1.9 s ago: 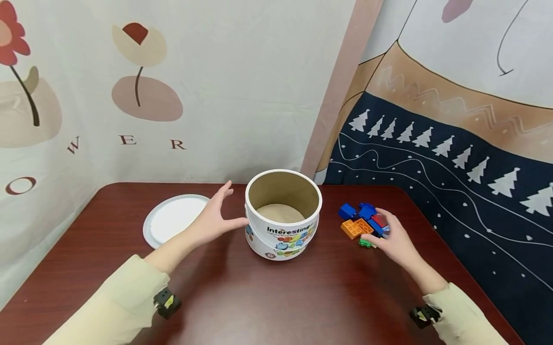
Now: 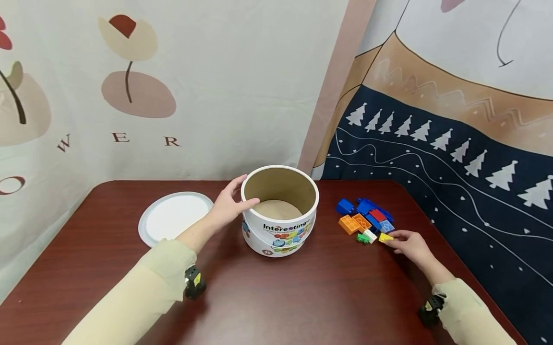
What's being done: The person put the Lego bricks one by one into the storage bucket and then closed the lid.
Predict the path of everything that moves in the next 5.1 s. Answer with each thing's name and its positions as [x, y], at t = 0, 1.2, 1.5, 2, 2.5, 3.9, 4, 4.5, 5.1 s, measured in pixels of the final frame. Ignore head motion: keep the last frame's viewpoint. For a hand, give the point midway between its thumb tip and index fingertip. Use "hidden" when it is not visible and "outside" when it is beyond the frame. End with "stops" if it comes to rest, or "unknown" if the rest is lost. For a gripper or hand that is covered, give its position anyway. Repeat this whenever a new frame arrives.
yellow Lego brick: [385, 238] [379, 206] [372, 196] [348, 178] [317, 174] hidden hidden hidden hidden
right hand: [380, 241] [375, 205] [367, 194] [343, 176] [311, 173] [329, 183] [339, 190] [368, 224] [363, 235]

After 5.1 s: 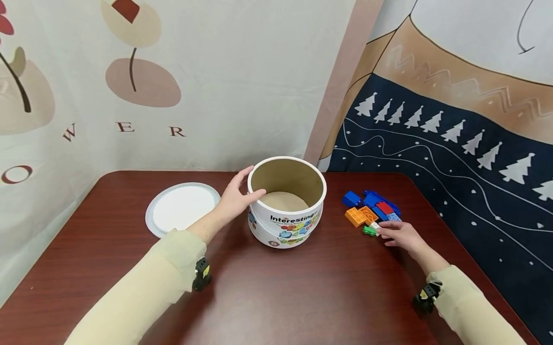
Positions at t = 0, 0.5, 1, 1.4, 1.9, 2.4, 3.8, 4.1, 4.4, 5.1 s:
white Lego brick: [376, 228] [375, 227] [380, 222] [381, 214] [375, 197] [355, 179] [288, 209] stops
right hand: [370, 229] [371, 230] [376, 223] [376, 215] [370, 196] [351, 178] [304, 172] [318, 174] [342, 187] [363, 224]

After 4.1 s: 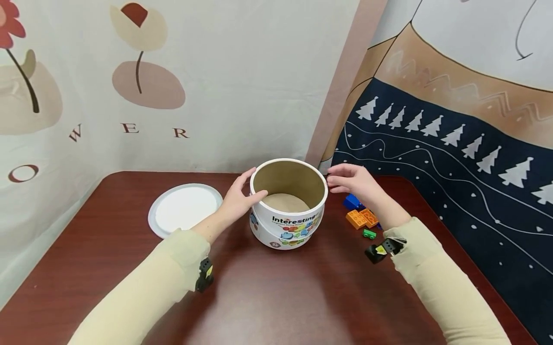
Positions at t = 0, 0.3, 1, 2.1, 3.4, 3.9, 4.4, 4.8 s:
green Lego brick: [369, 234] [369, 234] [369, 234] [369, 231] [363, 200] [348, 179] [325, 173] [310, 174]
right hand: [321, 176] [343, 189] [364, 226] [363, 234] [358, 199] [343, 178] [318, 173] [304, 174]

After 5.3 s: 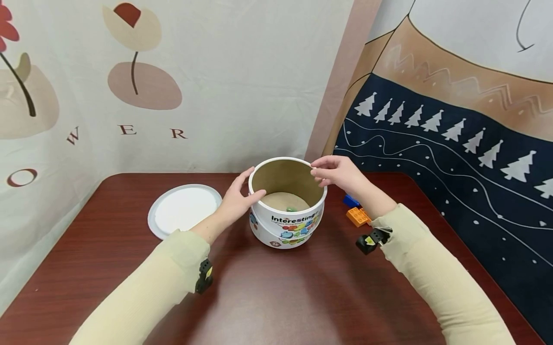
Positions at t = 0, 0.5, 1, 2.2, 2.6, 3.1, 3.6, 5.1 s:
long dark blue Lego brick: [382, 215] [382, 215] [382, 215] [380, 213] [378, 213] [380, 214] [381, 210] [354, 168]
right hand: [305, 169] [350, 183] [374, 199] [377, 218] [377, 221] [381, 215] [382, 208] [355, 166]

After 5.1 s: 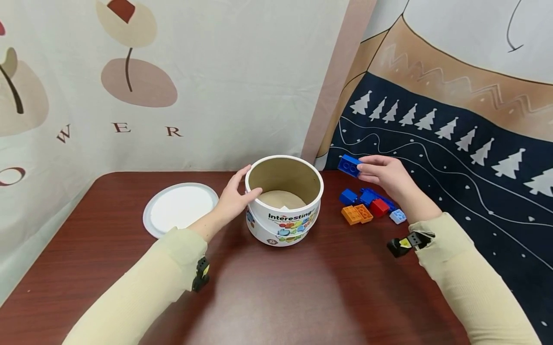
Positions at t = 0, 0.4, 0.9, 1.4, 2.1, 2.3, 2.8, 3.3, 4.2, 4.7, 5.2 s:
long dark blue Lego brick: [350, 166] [333, 162] [312, 164] [299, 170] hidden hidden hidden hidden hidden hidden hidden
right hand: [351, 163] [335, 159] [313, 161] [302, 165] [343, 172] [354, 184] [367, 206] [364, 213] [362, 216] [368, 212] [368, 206]

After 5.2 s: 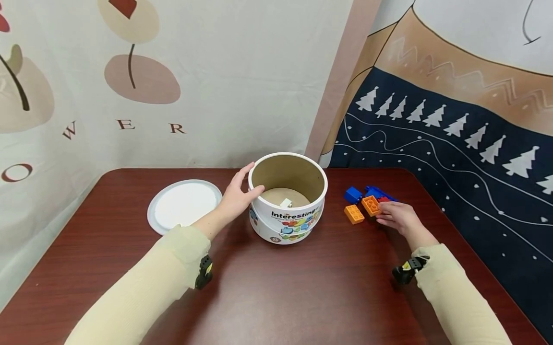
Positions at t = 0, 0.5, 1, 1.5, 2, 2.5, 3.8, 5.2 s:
orange Lego brick: [372, 206] [371, 199] [365, 191] [352, 180] [341, 172] [326, 169] [270, 200] [270, 200]
right hand: [373, 205] [372, 196] [365, 187] [352, 177] [343, 167] [328, 164] [346, 182] [351, 212]

